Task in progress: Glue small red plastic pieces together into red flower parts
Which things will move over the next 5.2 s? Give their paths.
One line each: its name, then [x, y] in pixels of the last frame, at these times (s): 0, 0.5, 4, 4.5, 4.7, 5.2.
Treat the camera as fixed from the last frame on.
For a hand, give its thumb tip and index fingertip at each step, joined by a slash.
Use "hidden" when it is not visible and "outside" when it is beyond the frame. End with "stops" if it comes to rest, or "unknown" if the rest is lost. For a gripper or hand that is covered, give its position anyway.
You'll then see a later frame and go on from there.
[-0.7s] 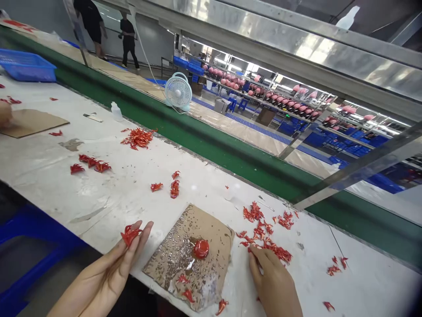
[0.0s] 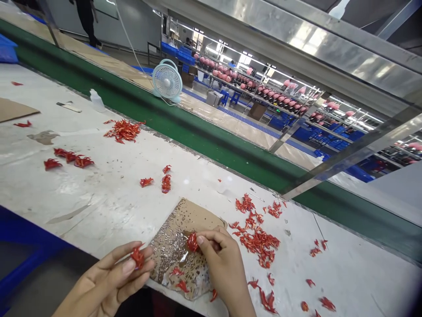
red plastic flower part: [138, 256] [173, 269] hidden hidden hidden [188, 286]
small red plastic petal: [195, 240] [178, 290] hidden hidden hidden hidden
small red plastic petal: hidden hidden [214, 259] [195, 236] [193, 238] [192, 292]
left hand: [141, 273]/[135, 246] [169, 264]/[177, 249] unknown
right hand: [201, 236]/[196, 238] [188, 282]/[185, 278] [215, 250]/[210, 249] [198, 232]/[194, 237] [198, 232]/[194, 236] [196, 286]/[193, 281]

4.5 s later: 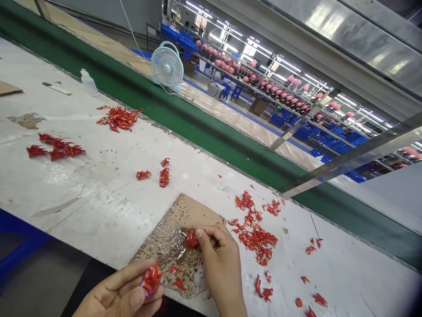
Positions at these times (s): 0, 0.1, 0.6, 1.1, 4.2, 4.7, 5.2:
red plastic flower part: hidden hidden [188, 295] [189, 291] outside outside hidden
small red plastic petal: [194, 235] [192, 237] [193, 303] [193, 294] hidden hidden hidden
right hand: [197, 231]/[193, 235] [198, 232]/[194, 235] [197, 297]/[194, 290] [197, 289]/[192, 286] outside outside [236, 194]/[244, 183]

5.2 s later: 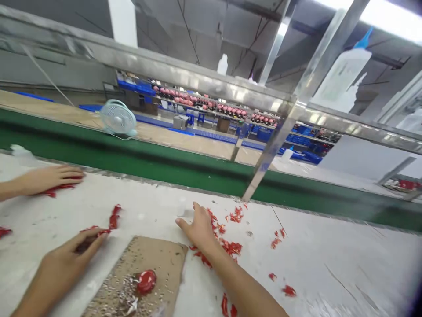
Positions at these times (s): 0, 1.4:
translucent glue bottle: [187, 217] [183, 275]
right hand: [181, 220]/[191, 206] [151, 292]/[157, 276]

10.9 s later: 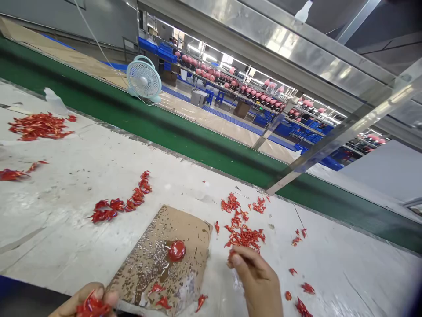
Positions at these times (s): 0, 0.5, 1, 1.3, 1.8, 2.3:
red plastic flower part: hidden hidden [156, 306] outside outside [161, 313]
small red plastic petal: [231, 256] [175, 252] [166, 309] [167, 307] [166, 302] [166, 297]
right hand: [235, 254]/[235, 249] [178, 248]/[175, 251] [172, 299]/[169, 296] outside/[171, 308] outside/[166, 314] outside/[166, 311]

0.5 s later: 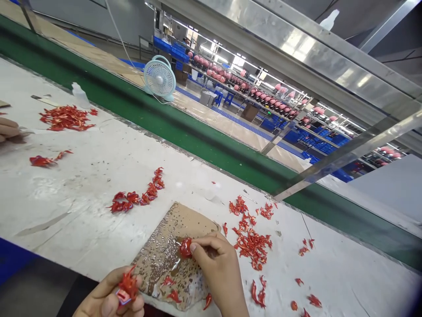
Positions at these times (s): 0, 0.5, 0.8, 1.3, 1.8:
red plastic flower part: hidden [177, 297] [181, 309] [180, 309] [180, 304]
small red plastic petal: [189, 247] [188, 300] [189, 299] [187, 293] [186, 289]
right hand: [192, 245]/[189, 247] [195, 291]/[190, 289] [196, 311]/[193, 300] [192, 316]/[187, 305] [191, 312]/[187, 302]

